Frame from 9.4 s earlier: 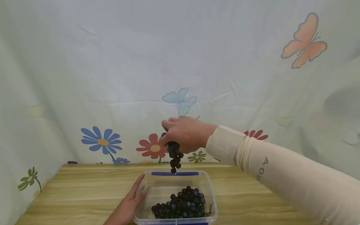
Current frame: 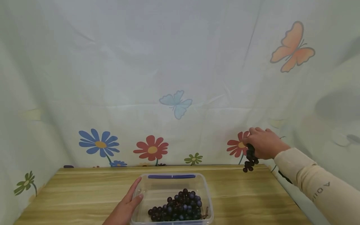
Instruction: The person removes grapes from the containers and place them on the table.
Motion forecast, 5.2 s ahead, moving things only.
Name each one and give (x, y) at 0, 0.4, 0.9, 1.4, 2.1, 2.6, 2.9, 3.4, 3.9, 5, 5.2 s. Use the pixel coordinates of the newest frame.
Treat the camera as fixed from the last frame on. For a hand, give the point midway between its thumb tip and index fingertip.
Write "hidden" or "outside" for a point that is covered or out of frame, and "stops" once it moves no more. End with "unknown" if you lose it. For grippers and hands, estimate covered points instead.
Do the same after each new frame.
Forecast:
bunch of dark red grapes: (251, 155) (253, 155) (254, 155) (256, 158) (261, 164) (259, 169) (256, 170) (249, 173) (246, 176) (237, 177) (236, 178)
right hand: (243, 151) (246, 151) (247, 148) (248, 152) (254, 158) (251, 164) (247, 165) (240, 167) (237, 172) (229, 176) (228, 176)

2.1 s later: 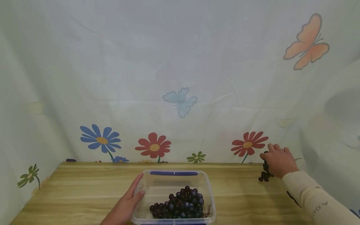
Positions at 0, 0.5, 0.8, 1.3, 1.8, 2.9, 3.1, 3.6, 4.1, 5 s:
bunch of dark red grapes: (267, 167) (264, 173) (261, 174) (254, 176) (251, 180) (241, 180) (239, 181) (238, 181) (241, 182) (241, 183)
right hand: (260, 161) (256, 167) (252, 168) (245, 170) (241, 175) (233, 178) (232, 179) (228, 180) (226, 180) (221, 182)

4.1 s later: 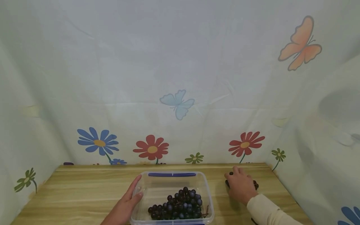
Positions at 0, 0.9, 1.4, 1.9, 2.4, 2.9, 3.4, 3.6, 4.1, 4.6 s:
bunch of dark red grapes: (239, 182) (239, 183) (236, 184) (235, 183) (236, 184) (233, 192) (232, 194) (232, 191) (231, 187) (238, 188)
right hand: (224, 181) (219, 182) (216, 184) (210, 179) (208, 177) (217, 185) (218, 199) (216, 193) (214, 186) (205, 178)

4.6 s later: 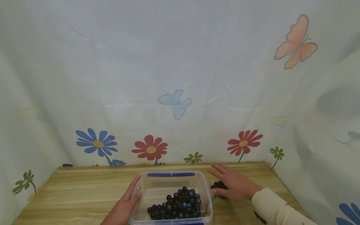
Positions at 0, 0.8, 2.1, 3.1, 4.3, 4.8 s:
bunch of dark purple grapes: (177, 202) (177, 202) (177, 202) (171, 206) (172, 204) (174, 202)
right hand: (204, 177) (187, 183) (161, 200) (163, 207) (169, 204) (170, 203)

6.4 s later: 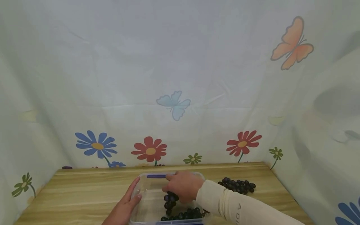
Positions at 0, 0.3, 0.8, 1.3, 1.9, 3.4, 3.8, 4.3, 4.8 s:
bunch of dark purple grapes: (173, 198) (172, 198) (173, 196) (175, 191) (181, 184) (219, 181) (221, 188) (218, 195) (219, 200)
right hand: (169, 195) (168, 195) (169, 193) (170, 188) (176, 181) (213, 173) (216, 183) (213, 190) (214, 195)

